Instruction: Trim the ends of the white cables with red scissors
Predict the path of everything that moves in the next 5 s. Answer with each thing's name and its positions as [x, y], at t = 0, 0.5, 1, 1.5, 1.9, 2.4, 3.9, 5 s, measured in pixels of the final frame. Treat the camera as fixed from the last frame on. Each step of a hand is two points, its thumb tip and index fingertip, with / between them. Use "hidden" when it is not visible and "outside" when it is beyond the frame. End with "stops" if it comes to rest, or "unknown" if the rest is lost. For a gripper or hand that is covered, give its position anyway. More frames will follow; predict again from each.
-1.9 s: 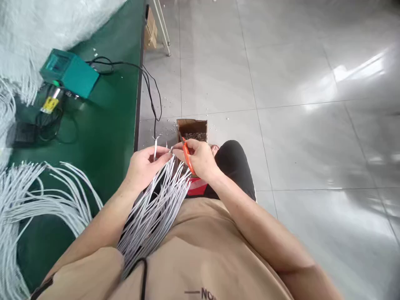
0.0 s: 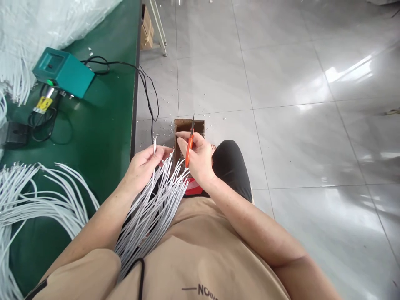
red-handled scissors: [190, 144] [182, 144] [183, 151] [186, 148] [176, 156] [177, 156] [193, 154] [219, 163]
bundle of white cables: [152, 208] [153, 208] [153, 209] [152, 208] [151, 209] [152, 208] [155, 219] [127, 266]
left hand: [165, 148]/[171, 152] [169, 152]/[162, 137] [168, 151]/[168, 144] [168, 151]/[167, 150] [166, 151]/[164, 149] [164, 151]/[166, 154] [167, 150]/[167, 136] [136, 201]/[129, 181]
right hand: [179, 138]/[176, 135] [165, 142]/[165, 143] [168, 146]/[172, 153] [170, 143]/[180, 154] [174, 155]/[181, 160] [178, 154]/[183, 158] [182, 150]/[187, 157] [218, 163]/[221, 164]

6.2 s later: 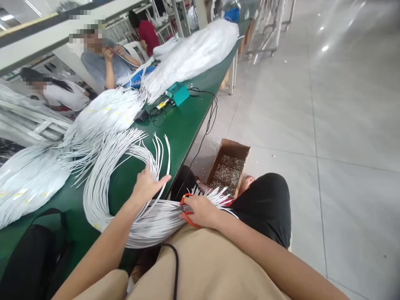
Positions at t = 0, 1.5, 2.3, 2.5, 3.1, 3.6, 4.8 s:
red-handled scissors: [188, 208] [225, 188] [236, 164] [235, 160] [226, 171] [224, 172] [235, 153]
bundle of white cables: [150, 223] [191, 194] [199, 183] [198, 181] [196, 179] hidden [195, 177]
left hand: [166, 176]/[150, 164] [222, 169]/[221, 168] [224, 166]/[219, 166] [223, 163]/[217, 164] [219, 159]/[214, 157] unknown
right hand: [180, 218]/[184, 208] [215, 185]/[220, 192] [226, 157]/[223, 162] [226, 153]/[224, 161] [222, 170]/[229, 178] [220, 169]/[225, 177] [221, 151]/[221, 156]

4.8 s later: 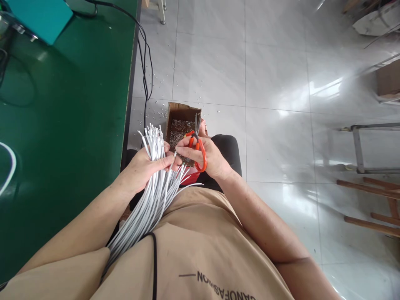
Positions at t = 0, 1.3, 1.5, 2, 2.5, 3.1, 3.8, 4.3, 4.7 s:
red-handled scissors: [198, 145] [196, 145] [197, 145] [195, 146] [188, 157] [186, 159] [195, 147] [187, 149] [193, 150]
right hand: [178, 147]/[178, 153] [177, 146]/[173, 145] [178, 147]/[176, 148] [173, 146]/[174, 148] [182, 157]/[191, 164] [182, 160]/[190, 165] [178, 148]/[176, 152] [172, 148]/[171, 153] [176, 152]/[178, 157]

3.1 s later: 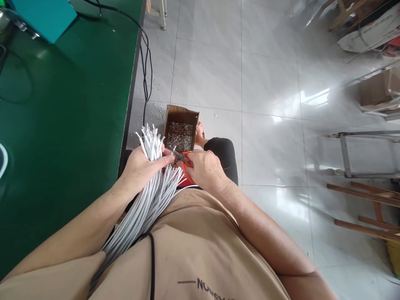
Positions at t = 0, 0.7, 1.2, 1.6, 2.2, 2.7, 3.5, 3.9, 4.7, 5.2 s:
red-handled scissors: [185, 161] [195, 149] [187, 151] [193, 152] [201, 144] [198, 146] [186, 161] [185, 161] [194, 148] [195, 151]
right hand: [181, 161]/[189, 167] [179, 150]/[176, 153] [172, 149]/[172, 154] [176, 153]/[178, 158] [186, 141]/[183, 141] [180, 144]/[183, 155] [179, 162]/[189, 168] [183, 162]/[190, 168] [177, 150]/[172, 150] [177, 147]/[180, 157]

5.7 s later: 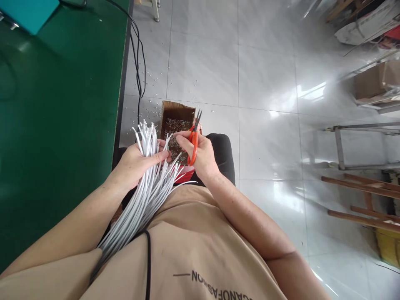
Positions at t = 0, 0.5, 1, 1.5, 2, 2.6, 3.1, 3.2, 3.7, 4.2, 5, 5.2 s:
red-handled scissors: [194, 139] [186, 140] [181, 139] [187, 138] [178, 154] [180, 155] [190, 153] [189, 146] [182, 146] [186, 144] [189, 152] [183, 158]
left hand: [171, 151]/[167, 144] [171, 151]/[165, 151] [171, 151]/[162, 148] [170, 149]/[161, 146] [167, 151]/[157, 147] [167, 152]/[162, 150] stops
right hand: [178, 136]/[174, 136] [169, 144]/[170, 148] [163, 140]/[163, 142] [171, 132]/[178, 148] [172, 155]/[183, 162] [178, 155]/[186, 162] [178, 149]/[179, 154] [176, 145]/[172, 146] [168, 146]/[164, 148] [171, 146]/[170, 151] [180, 150]/[184, 156] [180, 160]/[187, 165]

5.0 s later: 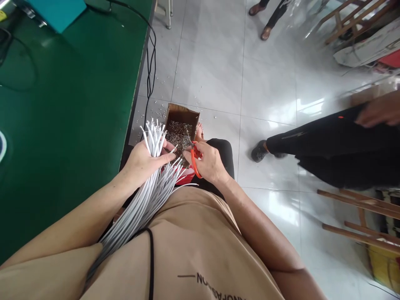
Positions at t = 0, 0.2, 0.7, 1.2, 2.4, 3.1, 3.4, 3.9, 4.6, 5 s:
red-handled scissors: [195, 154] [188, 160] [185, 160] [186, 160] [189, 162] [187, 158] [187, 159] [189, 158] [193, 157] [189, 158]
left hand: [174, 154]/[170, 150] [174, 154]/[169, 150] [175, 156]/[170, 149] [173, 155]/[170, 153] [174, 151]/[167, 147] [176, 154]/[176, 143] [175, 155]/[175, 144] [177, 154]/[175, 144] [180, 155]/[178, 144] [179, 157]/[178, 146]
right hand: [186, 151]/[190, 158] [185, 161]/[191, 167] [183, 161]/[189, 166] [184, 160]/[189, 164] [176, 155]/[179, 161] [187, 157]/[191, 161] [195, 160]/[195, 165] [186, 159]/[193, 165] [186, 156]/[193, 162] [193, 156]/[198, 162]

